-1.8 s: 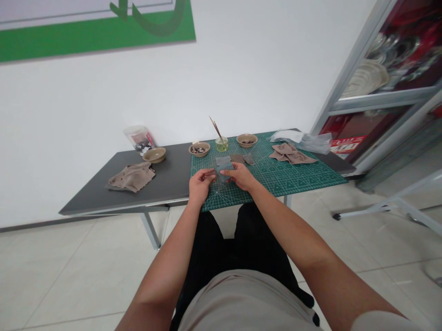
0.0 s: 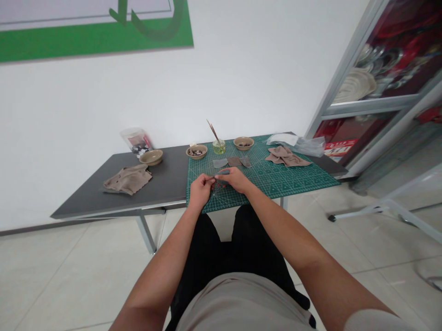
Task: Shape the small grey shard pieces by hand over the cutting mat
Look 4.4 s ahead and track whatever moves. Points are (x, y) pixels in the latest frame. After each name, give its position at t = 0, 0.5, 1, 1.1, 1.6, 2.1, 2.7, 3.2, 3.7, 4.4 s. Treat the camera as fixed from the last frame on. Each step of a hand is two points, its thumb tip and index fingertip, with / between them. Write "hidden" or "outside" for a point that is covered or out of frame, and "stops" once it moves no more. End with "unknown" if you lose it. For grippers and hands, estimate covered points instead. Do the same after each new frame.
left hand: (213, 180)/(213, 185) (213, 180)/(213, 184) (213, 182)/(214, 185) (212, 181)/(213, 184) (211, 181)/(213, 183) (211, 180)/(210, 174) (211, 181)/(212, 178) (211, 181)/(211, 183) stops

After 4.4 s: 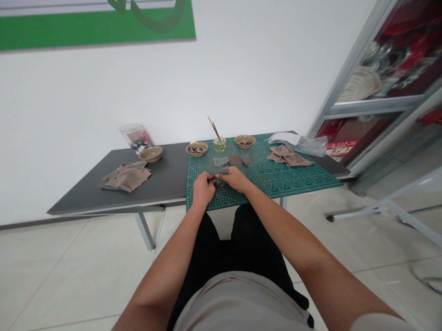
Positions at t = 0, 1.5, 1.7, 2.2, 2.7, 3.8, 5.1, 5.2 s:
small grey square piece: (220, 177) (219, 177) (219, 178) (218, 179) (210, 176) (214, 178) (218, 178) (219, 179)
left hand: (212, 181)/(212, 183) (212, 182)/(212, 183) (212, 182)/(212, 182) (212, 182)/(211, 182) (206, 176)/(204, 175) (212, 176)/(210, 176) (217, 181)/(219, 174) (217, 181)/(220, 174)
right hand: (213, 176)/(215, 178) (215, 177)/(216, 181) (215, 177)/(216, 180) (215, 176)/(216, 179) (214, 179)/(212, 168) (214, 178)/(211, 173) (221, 180)/(221, 181) (222, 181)/(221, 182)

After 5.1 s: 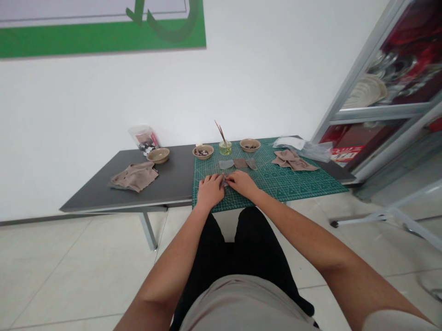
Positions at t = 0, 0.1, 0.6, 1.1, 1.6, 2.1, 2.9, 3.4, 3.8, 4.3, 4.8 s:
small grey square piece: (224, 180) (224, 181) (222, 181) (218, 178) (212, 176) (220, 180) (225, 183) stops
left hand: (223, 184)/(225, 176) (223, 184)/(225, 177) (226, 186)/(222, 174) (220, 180)/(220, 181) (206, 179)/(209, 176) (215, 183)/(218, 181) (214, 184)/(213, 172) (227, 187)/(227, 183) (225, 186)/(225, 185) (219, 186)/(221, 181) (217, 185)/(219, 181)
right hand: (227, 182)/(226, 183) (228, 184)/(226, 185) (233, 175)/(231, 174) (236, 171)/(236, 170) (236, 172)/(236, 171) (235, 172)/(235, 171) (234, 174)/(234, 171) (229, 183)/(227, 182) (226, 184)/(225, 185) (224, 186)/(224, 186) (223, 187)/(224, 187)

